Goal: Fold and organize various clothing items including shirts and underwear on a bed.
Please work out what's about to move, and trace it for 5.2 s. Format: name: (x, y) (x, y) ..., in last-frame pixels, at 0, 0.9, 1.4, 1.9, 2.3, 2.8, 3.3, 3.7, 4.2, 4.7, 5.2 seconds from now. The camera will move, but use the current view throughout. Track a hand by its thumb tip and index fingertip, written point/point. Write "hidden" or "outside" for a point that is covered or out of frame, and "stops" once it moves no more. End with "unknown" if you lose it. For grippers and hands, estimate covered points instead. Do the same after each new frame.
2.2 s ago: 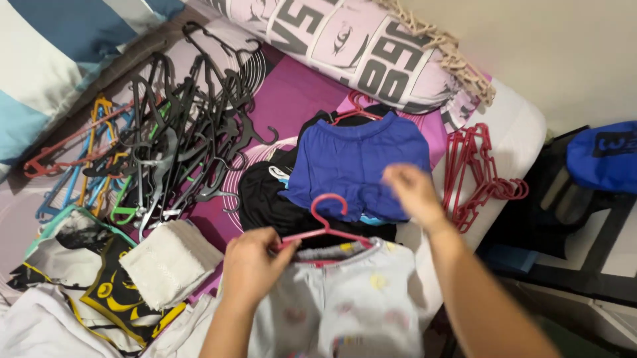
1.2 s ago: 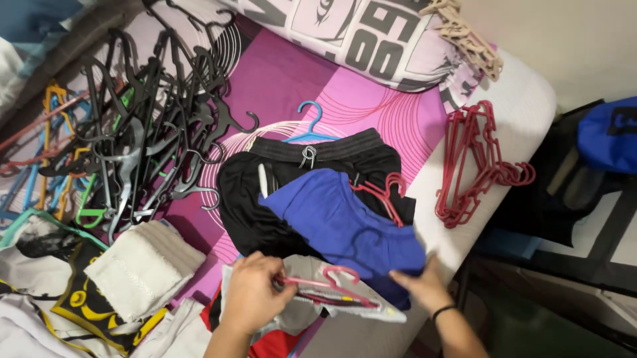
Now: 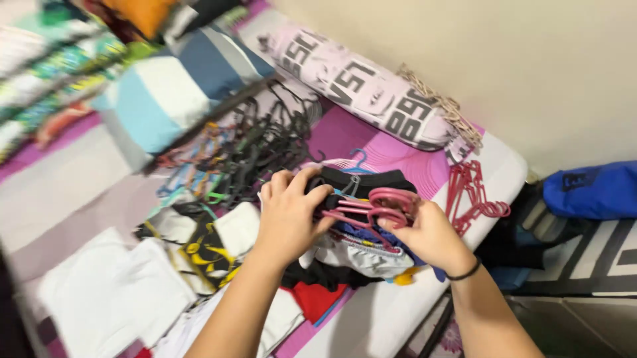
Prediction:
light grey patterned shorts: (363, 257) (324, 280) (332, 237) (342, 260) (345, 265) (367, 249) (390, 254) (409, 257) stops
royal blue shorts: (363, 233) (327, 239) (365, 205) (397, 202) (392, 216) (374, 225) (360, 233) (350, 238) stops
small black shorts: (323, 199) (301, 209) (317, 204) (357, 203) (353, 199) (327, 266) (306, 269) stops
bunch of pink hangers: (373, 211) (282, 307) (359, 204) (434, 159) (505, 132) (465, 143) (491, 176) (571, 111) (481, 139) (526, 156) (536, 129)
left hand: (331, 221)/(329, 190) (298, 260)/(279, 239) (320, 257)/(309, 234) (323, 267)/(316, 259) (326, 242)/(324, 241) (346, 238)/(342, 242) (375, 191)/(396, 198) (383, 225)/(405, 212) (352, 214)/(378, 220) (385, 210)/(429, 223) (399, 215)/(400, 202)
right hand: (382, 226)/(376, 204) (328, 202)/(302, 185) (387, 154)/(377, 152) (473, 121)/(464, 124) (477, 122)/(459, 122) (463, 157)/(461, 149) (455, 150)/(451, 142) (466, 164)/(461, 155) (460, 156)/(457, 150) (430, 178)/(429, 171) (473, 204)/(431, 197)

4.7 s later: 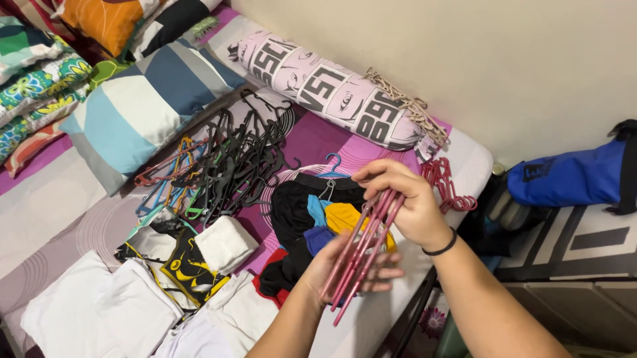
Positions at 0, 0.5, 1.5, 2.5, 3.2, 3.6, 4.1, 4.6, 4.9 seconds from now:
bunch of pink hangers: (363, 249) (412, 190) (442, 192) (421, 180) stops
yellow underwear: (344, 219) (344, 219) (344, 219) (344, 219) (364, 225) (375, 226) (372, 242) (357, 240) (374, 222)
light blue underwear: (317, 210) (317, 210) (317, 210) (317, 210) (322, 201) (355, 217) (351, 231) (320, 238) (344, 230)
pair of pink hangers: (371, 213) (371, 213) (371, 213) (371, 213) (370, 203) (389, 204) (393, 220) (433, 216) (384, 237)
left hand: (339, 228)/(383, 237) (360, 227)/(362, 213) (381, 250)/(374, 236) (368, 270)/(365, 263) (348, 219)/(338, 195) (353, 233)/(346, 221) (335, 250)/(330, 246) (337, 254)/(324, 249) (359, 232)/(377, 239)
right hand: (372, 201)/(368, 195) (428, 213)/(390, 207) (440, 228)/(441, 227) (407, 224)/(406, 224) (381, 197)/(377, 192) (404, 192)/(399, 188) (418, 199)/(417, 194) (449, 187)/(444, 184) (411, 198)/(408, 201)

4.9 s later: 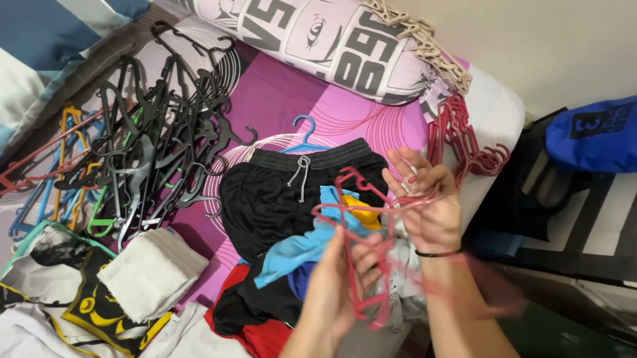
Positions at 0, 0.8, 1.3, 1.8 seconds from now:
light blue underwear: (304, 244) (304, 244) (336, 230) (330, 235)
pair of pink hangers: (383, 244) (338, 202) (460, 135) (489, 142)
left hand: (340, 235)/(370, 240) (299, 219)/(315, 219) (334, 221)/(321, 204) (309, 277)/(305, 252)
right hand: (429, 176)/(423, 183) (369, 250)/(360, 240) (459, 176)/(456, 174) (485, 178)/(488, 172)

